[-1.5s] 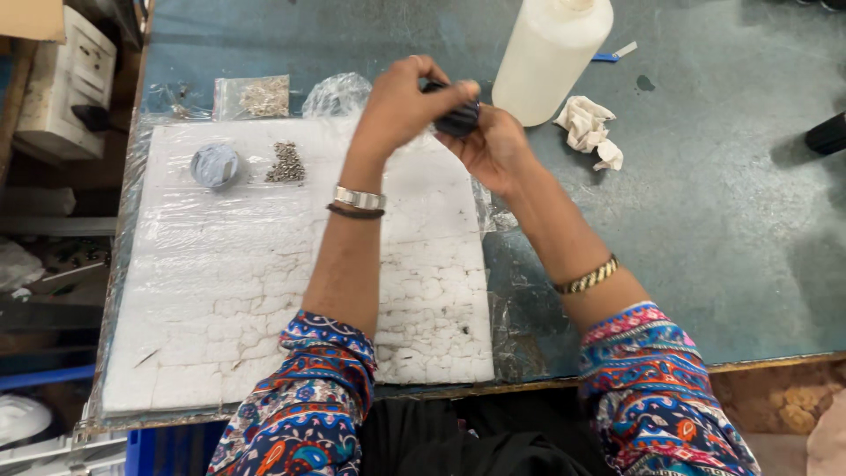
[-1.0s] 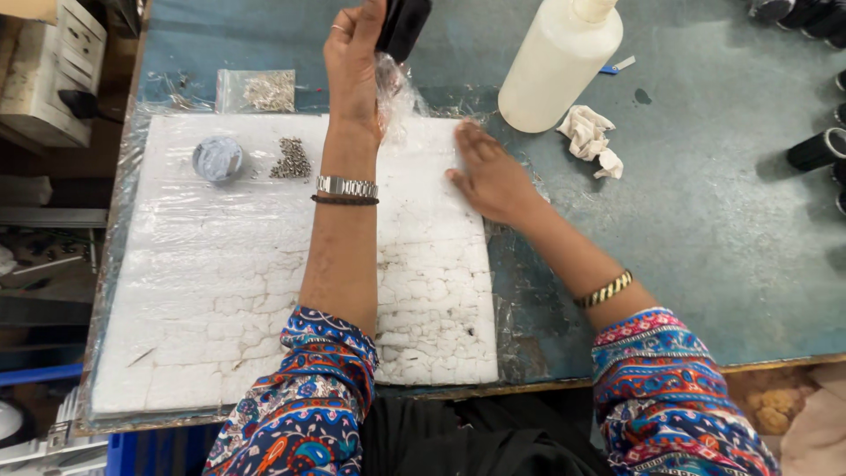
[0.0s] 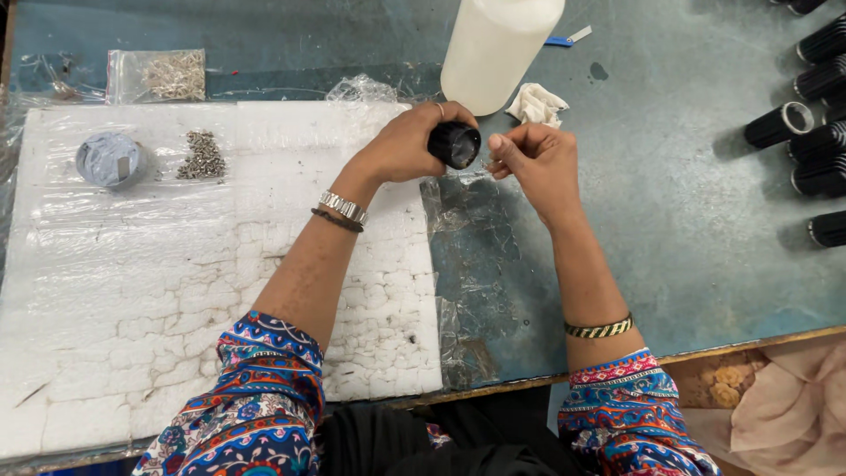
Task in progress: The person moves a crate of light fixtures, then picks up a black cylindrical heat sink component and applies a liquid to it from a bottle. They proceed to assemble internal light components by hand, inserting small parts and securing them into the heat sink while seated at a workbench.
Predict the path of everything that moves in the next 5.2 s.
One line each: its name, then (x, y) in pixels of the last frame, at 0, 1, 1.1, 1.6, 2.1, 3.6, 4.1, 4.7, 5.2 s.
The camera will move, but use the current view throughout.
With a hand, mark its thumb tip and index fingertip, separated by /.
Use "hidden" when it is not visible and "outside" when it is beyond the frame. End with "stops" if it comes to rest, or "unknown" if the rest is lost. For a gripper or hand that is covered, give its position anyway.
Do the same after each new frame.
black finned cylindrical heat sink: (453, 144) (466, 162) (466, 164) (440, 171) (444, 176) (420, 148) (444, 169) (437, 164) (432, 161)
small thin metal blade: (490, 161) hidden hidden hidden (468, 169) (532, 120) (470, 152) (464, 143) hidden
left hand: (443, 174)/(467, 127) (463, 195)/(455, 151) (464, 198)/(447, 156) (452, 193)/(429, 153) (462, 207)/(445, 164) (449, 170)/(414, 134) (463, 189)/(444, 149) (455, 177)/(439, 151) (453, 165)/(437, 153)
right hand: (495, 139)/(497, 147) (483, 152)/(477, 137) (480, 157)/(471, 139) (456, 153)/(452, 141) (478, 164)/(464, 155) (545, 116)/(542, 112) (479, 160)/(477, 152) (475, 149)/(469, 135) (456, 154)/(452, 134)

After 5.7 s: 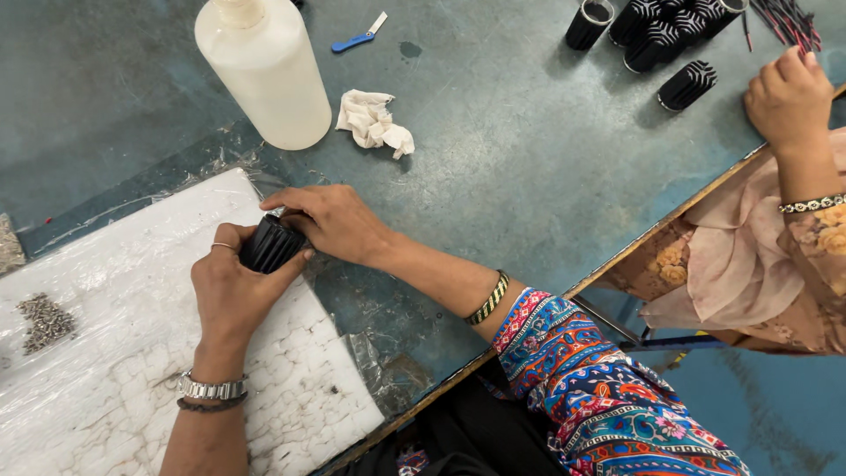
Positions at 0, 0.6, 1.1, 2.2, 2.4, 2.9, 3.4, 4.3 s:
black finned cylindrical heat sink: (271, 245) (286, 259) (274, 255) (301, 268) (297, 268) (285, 263) (293, 262) (285, 259)
left hand: (306, 255)/(256, 241) (316, 272)/(281, 240) (297, 263)/(275, 234) (332, 282)/(289, 254) (327, 281)/(285, 254) (314, 280)/(281, 247) (329, 274)/(282, 249) (320, 278)/(283, 246)
right hand: (289, 221)/(268, 201) (309, 187)/(304, 184) (309, 232)/(299, 221) (316, 256)/(297, 241) (321, 246)/(294, 236) (318, 252)/(302, 238) (311, 239)/(289, 227) (320, 231)/(293, 227)

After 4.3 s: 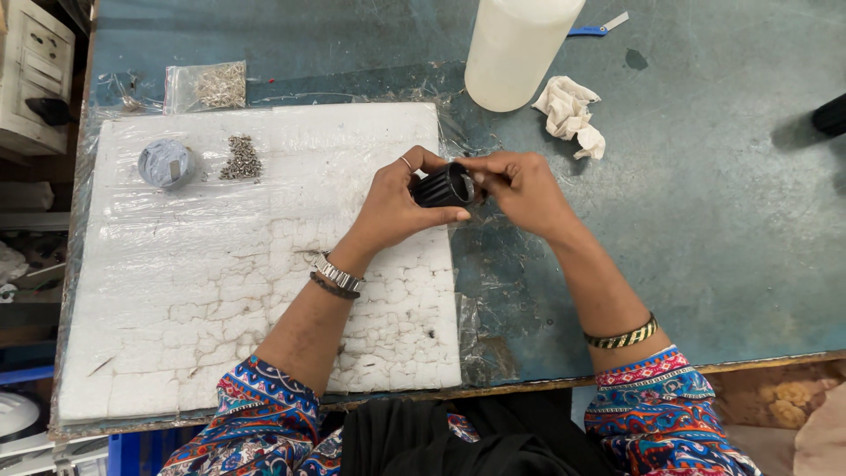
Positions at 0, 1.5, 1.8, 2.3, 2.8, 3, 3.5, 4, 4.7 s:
black finned cylindrical heat sink: (443, 186) (475, 198) (480, 190) (439, 172) (352, 107) (349, 99) (359, 99) (397, 118) (417, 149)
left hand: (466, 218)/(445, 174) (488, 221)/(475, 178) (491, 226)/(472, 183) (455, 197)/(447, 152) (341, 88)/(355, 97) (340, 80)/(356, 93) (357, 79)/(369, 92) (409, 109)/(405, 112) (432, 181)/(431, 132)

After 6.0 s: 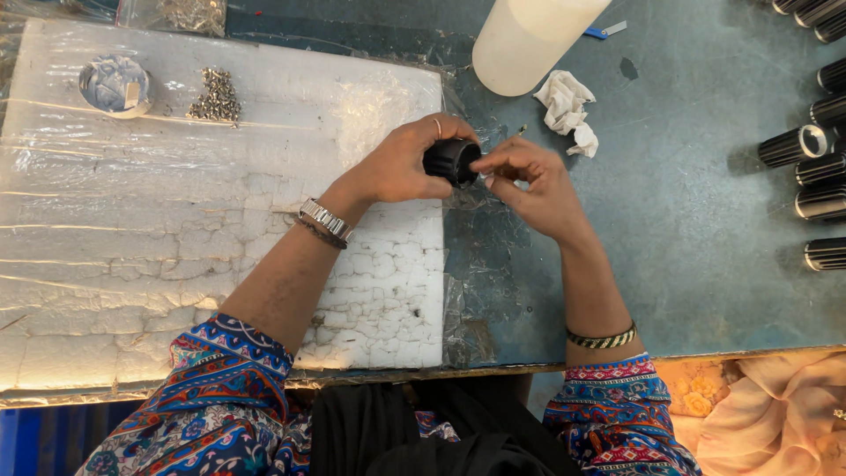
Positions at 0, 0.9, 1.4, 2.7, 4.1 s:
small thin metal blade: (484, 176) (456, 196) (464, 168) (477, 169) (479, 159)
left hand: (448, 189)/(471, 140) (459, 198)/(477, 150) (454, 183)/(461, 132) (451, 181)/(453, 131) (456, 193)/(459, 139)
right hand: (489, 182)/(477, 167) (455, 200)/(467, 188) (468, 172)/(477, 169) (495, 160)/(490, 152) (488, 163)/(475, 155)

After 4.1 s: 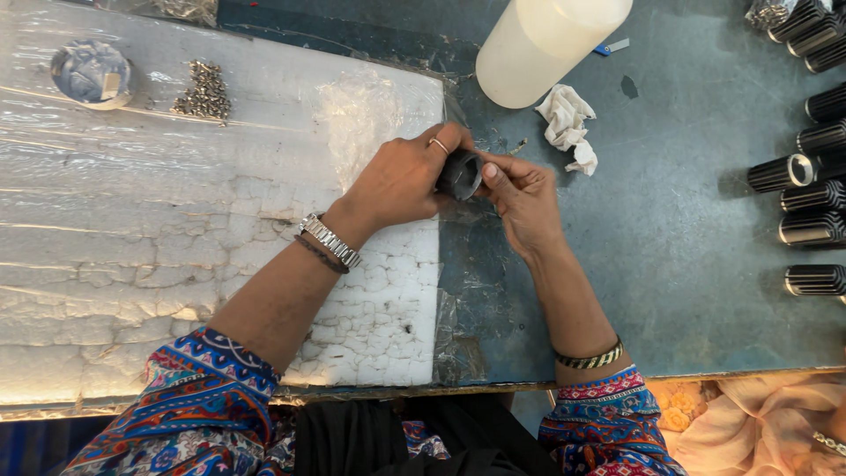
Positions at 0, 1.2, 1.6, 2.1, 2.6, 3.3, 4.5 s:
black finned cylindrical heat sink: (459, 175) (458, 169) (462, 169) (461, 157) (447, 153) (446, 150) (459, 181)
left hand: (454, 196)/(461, 141) (449, 192)/(464, 137) (451, 189)/(468, 135) (453, 186)/(467, 127) (455, 168)/(440, 122) (446, 172)/(451, 117) (468, 210)/(464, 151)
right hand: (489, 167)/(476, 157) (472, 175)/(474, 159) (492, 167)/(480, 158) (499, 157)/(485, 152) (504, 154)/(490, 150) (496, 172)/(497, 160) (483, 173)/(481, 156)

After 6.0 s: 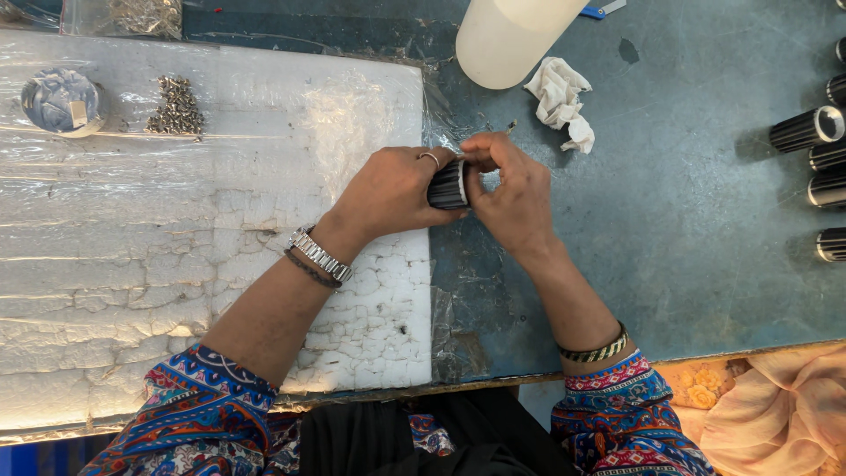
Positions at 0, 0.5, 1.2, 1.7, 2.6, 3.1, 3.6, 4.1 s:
right hand: (473, 166)/(471, 143) (465, 173)/(468, 132) (469, 168)/(471, 132) (470, 168)/(475, 127) (493, 163)/(482, 126) (467, 185)/(464, 162) (477, 173)/(462, 155) (472, 162)/(468, 154)

